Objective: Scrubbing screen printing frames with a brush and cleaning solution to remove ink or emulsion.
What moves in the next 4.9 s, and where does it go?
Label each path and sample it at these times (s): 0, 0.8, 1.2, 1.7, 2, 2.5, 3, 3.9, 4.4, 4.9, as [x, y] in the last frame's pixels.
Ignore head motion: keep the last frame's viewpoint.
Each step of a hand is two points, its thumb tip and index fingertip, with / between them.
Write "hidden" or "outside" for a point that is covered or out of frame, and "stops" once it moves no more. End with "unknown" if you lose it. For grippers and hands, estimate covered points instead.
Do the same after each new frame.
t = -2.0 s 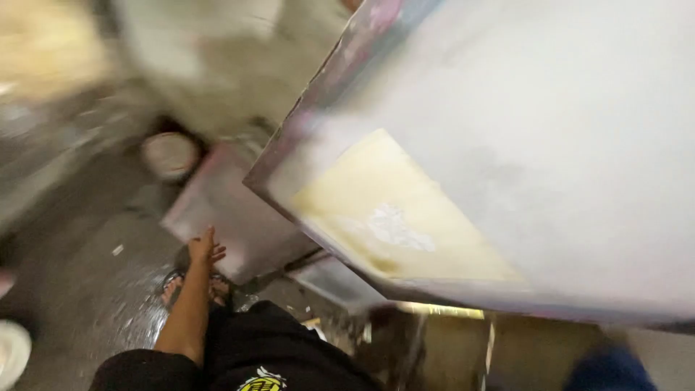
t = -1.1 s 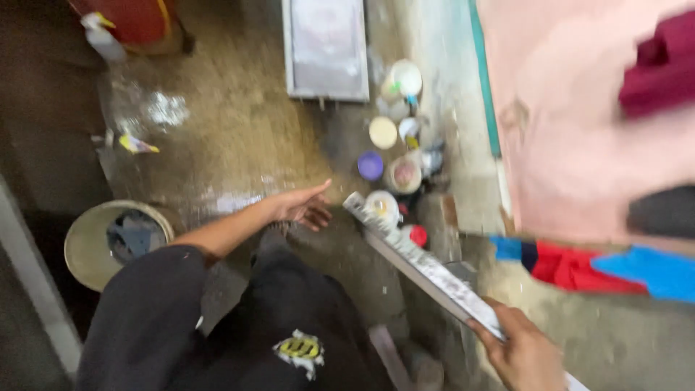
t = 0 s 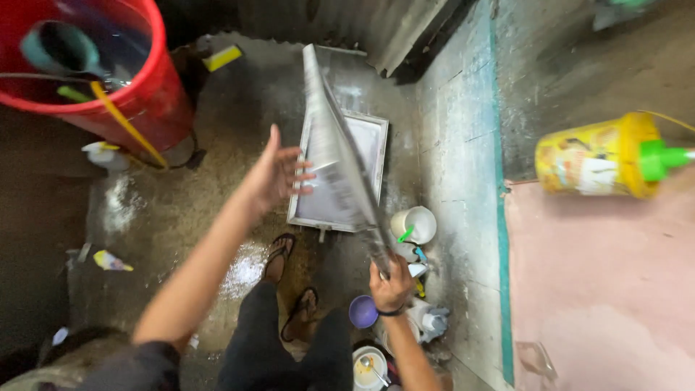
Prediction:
aluminium printing screen with yellow patch: [345, 163] [342, 156] [338, 166] [339, 169] [339, 168] [336, 166] [335, 169] [336, 171] [330, 170] [327, 170]
green long-handled scrub brush: [407, 232] [407, 232] [407, 232] [407, 232] [407, 232] [407, 232] [427, 228] [419, 235] [425, 234] [349, 170]
left hand: [283, 131]/[312, 156] [303, 181]/[299, 175] [297, 187]/[293, 182] [303, 193]/[295, 186] [301, 191]/[294, 184] [301, 190]/[293, 184] [305, 196]/[290, 184] [301, 204]/[289, 190] stops
right hand: [377, 256]/[387, 251] [356, 214]/[349, 208] [346, 222]/[340, 214] [341, 228]/[338, 218] [339, 227]/[338, 218] [382, 222]/[391, 217] [428, 234]/[436, 231] [425, 240]/[428, 241] [437, 249]/[434, 256] [360, 183]/[364, 175]

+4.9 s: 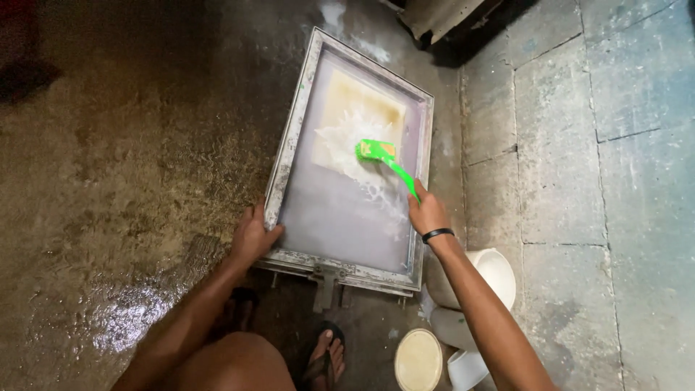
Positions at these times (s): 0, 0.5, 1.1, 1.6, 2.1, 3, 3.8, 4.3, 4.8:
green long-handled scrub brush: [395, 167] [536, 280] [482, 289] [537, 323] [402, 170] [392, 111] [396, 93] [421, 187] [426, 110]
right hand: [413, 195]/[417, 181] [558, 315]/[560, 306] [485, 296]/[490, 296] [570, 356]/[559, 364] [426, 199]/[431, 189] [394, 130]/[401, 121] [416, 114]/[416, 109] [445, 211]/[442, 201] [437, 136]/[439, 128]

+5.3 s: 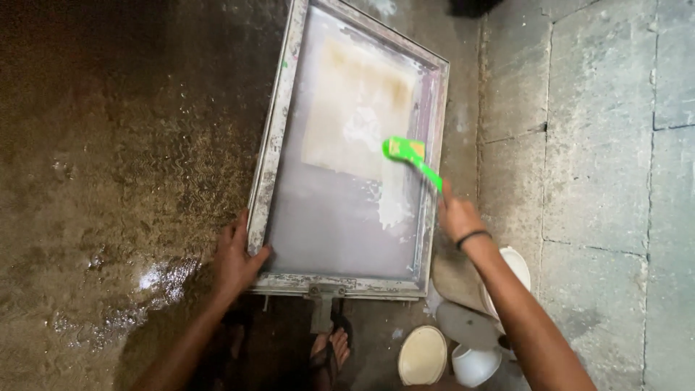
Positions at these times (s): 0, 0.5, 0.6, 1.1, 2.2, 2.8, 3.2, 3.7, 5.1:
aluminium printing screen with yellow patch: [353, 150] [351, 151] [351, 153] [346, 144] [343, 154] [342, 158] [340, 156] [343, 154] [351, 152]
green long-handled scrub brush: [420, 165] [388, 174] [382, 193] [376, 72] [337, 162] [328, 134] [333, 105] [341, 169] [386, 218]
right hand: [441, 199]/[444, 182] [411, 208]/[413, 187] [407, 224]/[408, 202] [388, 114]/[395, 94] [362, 200]/[363, 173] [348, 176]/[352, 149] [351, 148]/[355, 122] [365, 213]/[365, 183] [414, 263]/[411, 231]

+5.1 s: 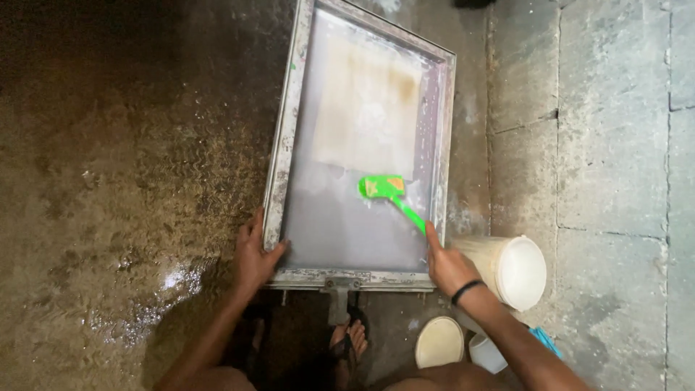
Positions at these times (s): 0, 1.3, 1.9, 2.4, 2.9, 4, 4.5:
green long-handled scrub brush: [402, 206] [431, 93] [437, 126] [355, 31] [338, 188] [403, 56] [445, 87]
right hand: [431, 249]/[427, 219] [440, 135]/[446, 110] [452, 165]/[456, 144] [363, 66]/[369, 39] [372, 228]/[367, 194] [431, 76]/[426, 61] [462, 105]/[461, 93]

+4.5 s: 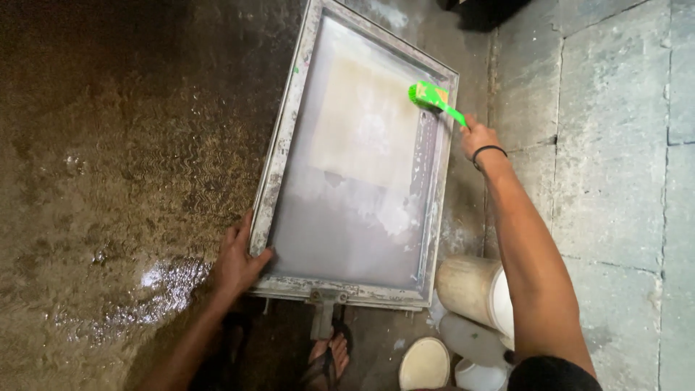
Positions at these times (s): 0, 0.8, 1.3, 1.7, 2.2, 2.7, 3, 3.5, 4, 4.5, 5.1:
green long-handled scrub brush: [446, 109] [443, 100] [423, 230] [410, 118] [382, 243] [366, 117] [344, 229] [346, 108] [423, 222] [374, 65] [444, 133]
right hand: [462, 128]/[461, 116] [452, 121]/[453, 113] [443, 268]/[445, 248] [423, 145]/[427, 130] [408, 282]/[406, 254] [379, 158]/[383, 134] [370, 270]/[367, 238] [360, 149]/[363, 124] [441, 262]/[441, 237] [385, 94]/[388, 71] [453, 158]/[456, 141]

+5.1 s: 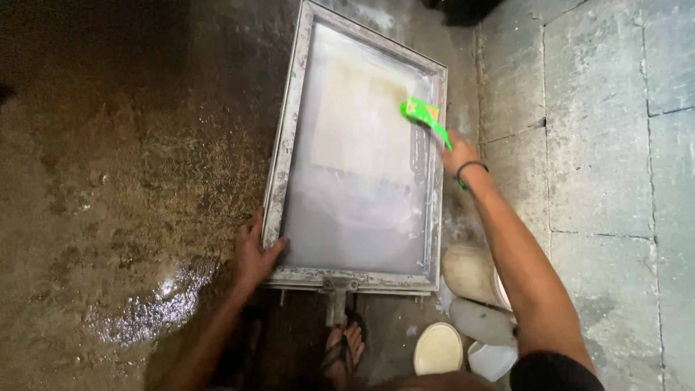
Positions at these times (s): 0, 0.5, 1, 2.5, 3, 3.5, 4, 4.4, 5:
aluminium printing screen with yellow patch: [358, 152] [357, 156] [355, 161] [355, 166] [361, 158] [364, 152] [359, 162] [365, 158] [359, 155]
green long-handled scrub brush: [437, 127] [417, 183] [376, 121] [352, 83] [431, 184] [423, 150] [552, 280] [541, 307] [518, 255]
right hand: [446, 150]/[448, 134] [435, 213]/[434, 192] [389, 151]/[390, 129] [361, 111]/[361, 89] [452, 213]/[448, 195] [435, 183]/[437, 162] [564, 328]/[578, 305] [552, 328]/[558, 316] [412, 253]/[427, 249]

